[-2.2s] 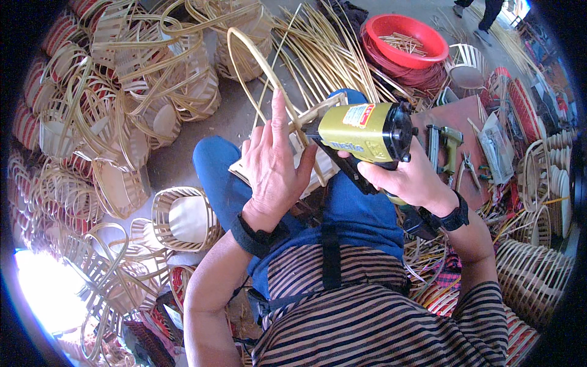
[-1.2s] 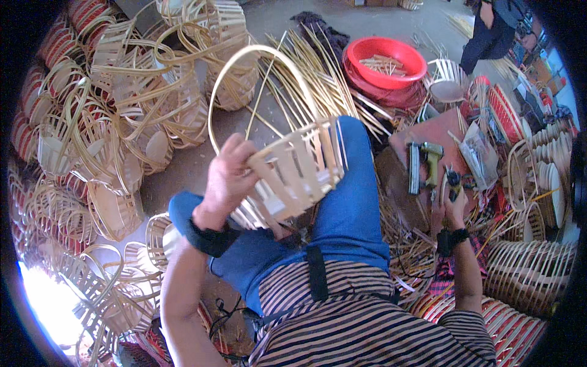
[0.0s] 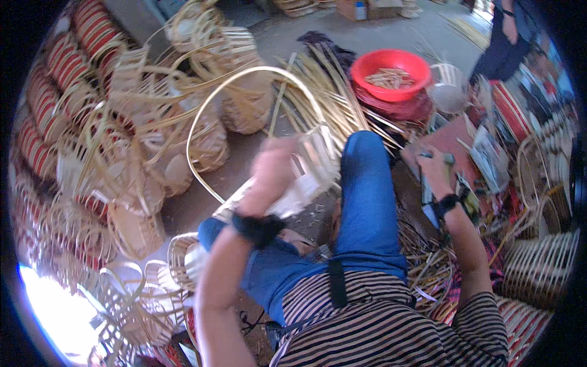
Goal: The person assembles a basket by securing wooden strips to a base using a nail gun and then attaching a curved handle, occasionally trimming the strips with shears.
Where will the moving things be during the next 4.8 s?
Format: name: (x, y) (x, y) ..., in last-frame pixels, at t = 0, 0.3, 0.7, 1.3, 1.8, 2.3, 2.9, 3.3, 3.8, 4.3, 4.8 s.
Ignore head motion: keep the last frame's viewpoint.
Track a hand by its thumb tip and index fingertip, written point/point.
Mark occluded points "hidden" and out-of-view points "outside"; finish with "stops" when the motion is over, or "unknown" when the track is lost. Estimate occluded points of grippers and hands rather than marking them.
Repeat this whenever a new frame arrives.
oval slatted basket with hoop handle: (292, 170) (274, 204) (260, 242) (269, 239) (281, 218) (301, 199) (274, 222) (267, 234) (269, 245) stops
left hand: (299, 152)/(303, 135) (213, 202)/(226, 197) (191, 235)/(206, 234) (195, 235)/(210, 240) (213, 214)/(223, 217) (280, 174)/(278, 184) (209, 219)/(218, 231) (181, 249)/(193, 266) (170, 310)/(188, 324) (166, 308)/(185, 325) (165, 297)/(180, 319)
right hand: (422, 148)/(426, 140) (395, 185)/(395, 185) (384, 180)/(385, 170) (381, 175)/(383, 168) (382, 167)/(387, 168) (410, 163)/(409, 168) (395, 180)/(397, 170) (377, 182)/(375, 171) (372, 183)/(371, 173) (352, 206)/(352, 198) (371, 192)/(376, 185)

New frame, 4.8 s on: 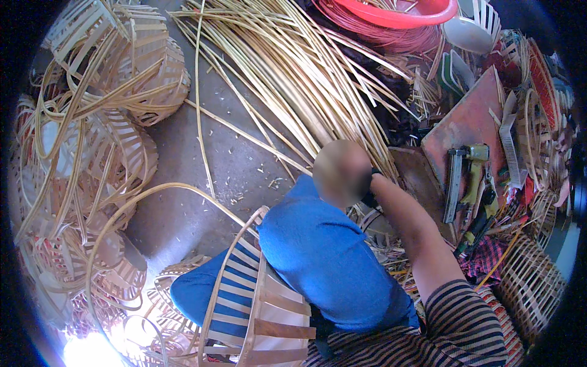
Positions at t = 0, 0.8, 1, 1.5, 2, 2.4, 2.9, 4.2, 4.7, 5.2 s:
oval slatted basket with hoop handle: (254, 298) (253, 298) (255, 299) (254, 298) (254, 296) (248, 303) (247, 302) (279, 311) (263, 277) (247, 271)
long bamboo strip: hidden hidden hidden hidden hidden hidden hidden (368, 136) (119, 306) (98, 283)
left hand: outside outside outside outside (182, 364)/(190, 351) outside/(199, 358) outside (225, 309)/(238, 302) (207, 291)/(212, 275) (211, 287)/(142, 269)
right hand: (353, 149)/(357, 138) (348, 158)/(352, 151) (348, 156)/(352, 151) (348, 156)/(351, 153) (376, 182)/(376, 185) (353, 178)/(357, 177) (335, 167)/(339, 161) (449, 282)/(444, 283) (280, 315)/(283, 309) (281, 297)/(277, 299)

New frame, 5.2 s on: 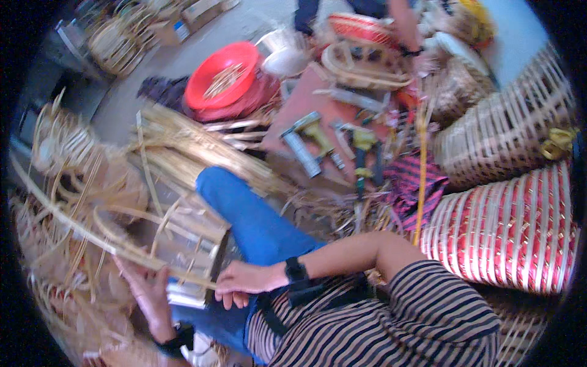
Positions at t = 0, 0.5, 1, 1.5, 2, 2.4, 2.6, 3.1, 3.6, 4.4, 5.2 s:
long bamboo strip: (101, 243) (101, 246) (95, 250) (59, 257) (66, 247) (68, 248) (67, 247) (69, 248) (70, 253) stops
left hand: (165, 263)/(127, 246) (198, 273)/(146, 242) (192, 276)/(143, 246) (186, 297)/(136, 270) (183, 292)/(135, 266) (183, 294)/(134, 266) (182, 294)/(133, 265) (180, 293)/(132, 266) (179, 295)/(131, 267) (176, 294)/(129, 265) (183, 298)/(136, 271)
right hand: (223, 281)/(227, 292) (321, 166)/(325, 164) (404, 150)/(418, 146) (406, 150)/(419, 138) (389, 139)/(408, 136) (386, 137)/(411, 140) (389, 139)/(409, 141) (390, 140)/(407, 140) (390, 140)/(408, 140) (391, 140)/(408, 140) (392, 145)/(416, 141)

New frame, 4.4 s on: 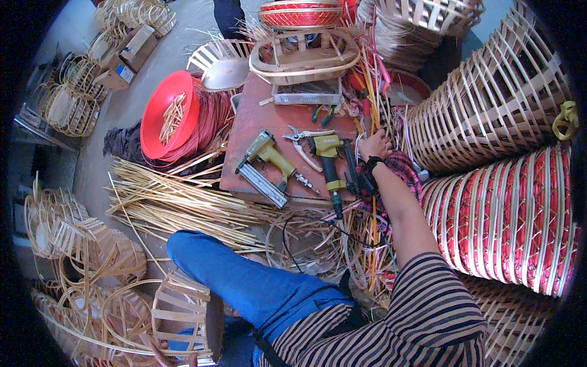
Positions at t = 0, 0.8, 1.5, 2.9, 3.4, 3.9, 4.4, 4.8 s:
oval slatted basket with hoop handle: (185, 317) (186, 319) (186, 317) (195, 313) (194, 313) (197, 315) stops
green nail gun with black magazine: (331, 156) (331, 156) (331, 156) (331, 156) (336, 140) (322, 160) (224, 351) (217, 361)
long bamboo strip: (101, 344) (98, 341) (104, 330) (105, 318) (111, 317) (130, 307) (135, 304) (141, 302)
left hand: (190, 348)/(144, 335) (198, 349)/(152, 338) (201, 332)/(151, 317) (214, 329)/(156, 310) (208, 325)/(155, 311) (207, 311)/(145, 302) (204, 305)/(142, 299) (204, 304)/(147, 295)
right hand: (366, 130)/(385, 124) (368, 135)/(394, 122) (379, 142)/(394, 116) (293, 158)/(306, 154) (346, 141)/(357, 129) (330, 137)/(332, 134) (288, 303)/(270, 293) (274, 309)/(257, 302)

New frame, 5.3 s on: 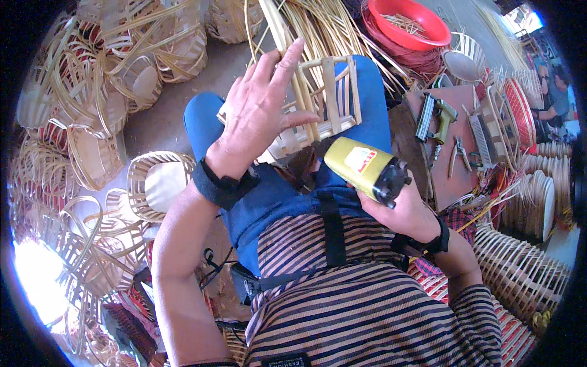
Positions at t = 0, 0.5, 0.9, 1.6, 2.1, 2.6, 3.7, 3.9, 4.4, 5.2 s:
oval slatted basket with hoop handle: (307, 106) (279, 98) (280, 107) (294, 128) (290, 126) (273, 120) (342, 63) (341, 47) (362, 23) (369, 30)
green nail gun with black magazine: (364, 172) (483, 128) (489, 133) (382, 121) (404, 127) (465, 178) (472, 177) stops
green nail gun with silver magazine: (435, 117) (435, 117) (435, 117) (435, 117) (435, 117) (435, 117) (433, 113) (458, 112) (443, 74) (390, 66)
long bamboo strip: (277, 32) outside outside (271, 16) (266, 18) (157, 40) (208, 19) (185, 19) (183, 36) (176, 44)
left hand: (317, 112)/(310, 34) (248, 7)/(272, 20) (248, 21)/(269, 32) (292, 37)/(313, 47) (285, 38)/(307, 46) outside (239, 16)/outside outside (284, 1)/outside (272, 8)/(251, 3)
right hand: (367, 192)/(364, 174) (448, 152)/(444, 121) (455, 158)/(450, 130) (373, 152)/(365, 122) (387, 155)/(379, 127) (450, 184)/(469, 176) (431, 113)/(437, 108) (440, 111)/(441, 109) (380, 107)/(373, 88) (340, 92)/(332, 70)

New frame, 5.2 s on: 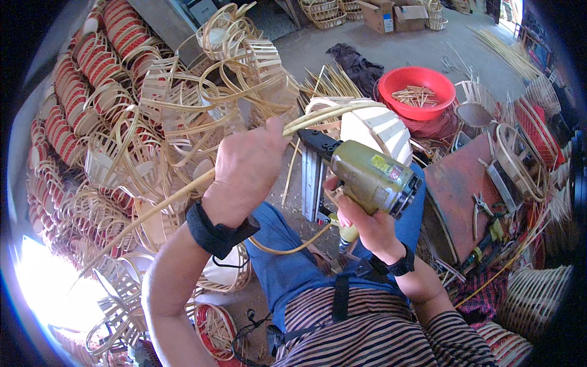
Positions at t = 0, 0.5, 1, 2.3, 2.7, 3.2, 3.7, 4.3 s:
oval slatted basket with hoop handle: (362, 136) (332, 163) (342, 200) (328, 201) (331, 206) (330, 201) (310, 219) (306, 216)
green nail gun with silver magazine: (356, 179) (454, 173) (457, 191) (462, 183) stops
long bamboo strip: (229, 165) (233, 81) (262, 82) (255, 154) (269, 140) (258, 145) (255, 154) (263, 155)
left hand: (290, 135)/(275, 132) (257, 85)/(262, 73) (342, 123)/(341, 122) (255, 153)/(252, 126) (287, 137)/(287, 112) (214, 180)/(206, 154) (234, 172)/(234, 143) (252, 165)/(257, 144)
right hand: (345, 195)/(338, 178) (459, 158)/(452, 155) (467, 167)/(470, 168) (343, 140)/(354, 139) (302, 166)/(315, 107) (332, 111)/(356, 99) (326, 127)/(343, 122) (437, 143)/(445, 138)

